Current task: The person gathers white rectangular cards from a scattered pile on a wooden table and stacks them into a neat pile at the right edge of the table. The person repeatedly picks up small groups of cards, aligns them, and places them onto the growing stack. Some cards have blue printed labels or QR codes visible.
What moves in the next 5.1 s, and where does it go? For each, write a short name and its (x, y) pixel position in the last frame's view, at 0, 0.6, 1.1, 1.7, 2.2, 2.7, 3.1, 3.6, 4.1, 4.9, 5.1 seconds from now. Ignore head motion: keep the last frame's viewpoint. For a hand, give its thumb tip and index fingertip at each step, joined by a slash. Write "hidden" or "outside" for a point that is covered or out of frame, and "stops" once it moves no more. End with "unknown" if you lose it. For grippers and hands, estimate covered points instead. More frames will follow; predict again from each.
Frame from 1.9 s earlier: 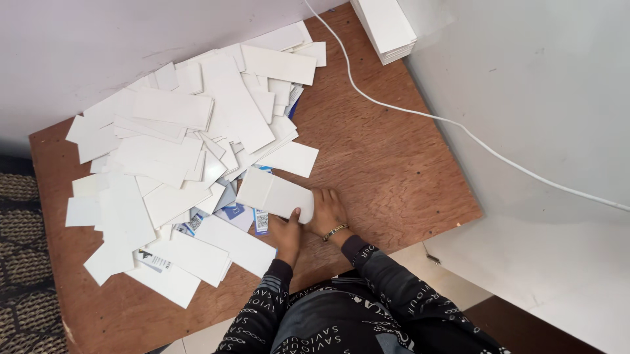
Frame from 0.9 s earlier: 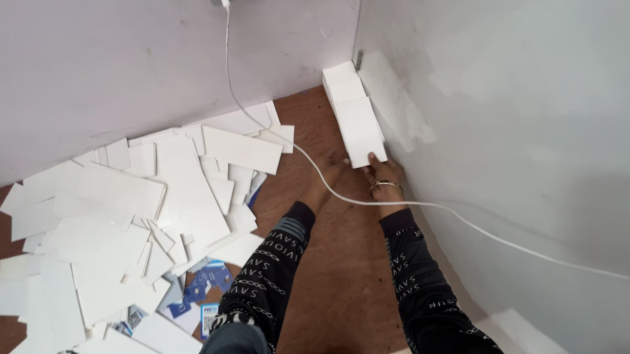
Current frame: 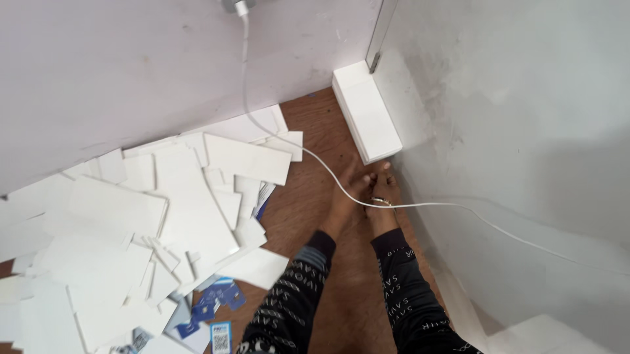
left hand: (369, 176)/(357, 156) outside/(266, 335) outside outside outside outside outside outside outside outside outside
right hand: (385, 162)/(376, 172) (276, 295)/(283, 294) outside outside outside/(244, 339) outside/(248, 344) outside/(244, 348) outside outside outside outside

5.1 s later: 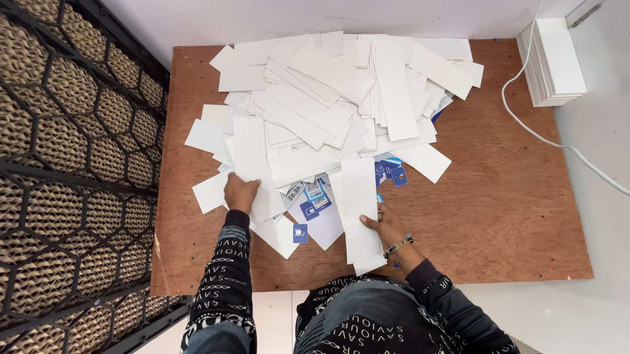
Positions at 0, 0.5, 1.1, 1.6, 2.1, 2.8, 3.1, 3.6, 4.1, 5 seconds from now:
second bunch of white cards: (361, 214) (363, 213) (366, 207) (343, 199) (347, 231) (344, 226) (379, 207) (468, 138) (551, 71) (562, 48)
left hand: (260, 180)/(241, 179) (286, 170)/(259, 177) (310, 213)/(291, 202) (348, 226)/(340, 213) (348, 239)/(344, 225) (339, 237)/(339, 224) (374, 227)/(372, 221) (490, 147)/(487, 142) (586, 66)/(570, 51) (529, 126)/(526, 109)
right hand: (361, 217)/(364, 209) (364, 219)/(366, 212) (369, 213)/(374, 204) (349, 221)/(353, 195) (352, 239)/(354, 231) (348, 234)/(352, 225) (390, 208)/(396, 193) (507, 167)/(499, 166) (596, 87)/(588, 90) (523, 105)/(513, 116)

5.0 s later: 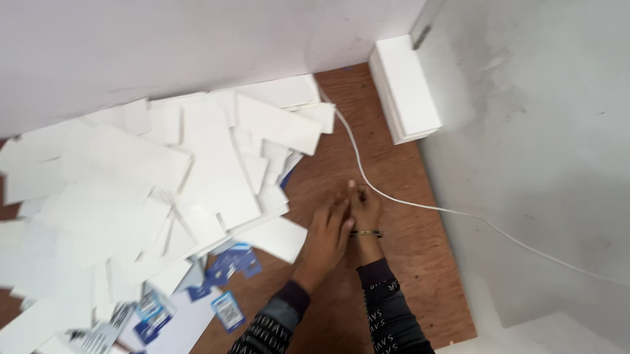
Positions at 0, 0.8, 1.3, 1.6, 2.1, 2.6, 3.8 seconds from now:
third bunch of white cards: (219, 165) (206, 159) (196, 168) (224, 200) (246, 268) (203, 309) (289, 318)
left hand: (350, 222)/(343, 199) (142, 217)/(97, 221) (153, 218)/(101, 228) (144, 259)/(83, 259) (119, 294)/(96, 284) (194, 339)/(210, 298) outside/(284, 294)
right hand: (352, 180)/(350, 190) (206, 215)/(222, 181) (177, 213)/(214, 177) (208, 227)/(238, 181) (242, 294)/(249, 256) outside/(227, 296) (267, 353)/(283, 281)

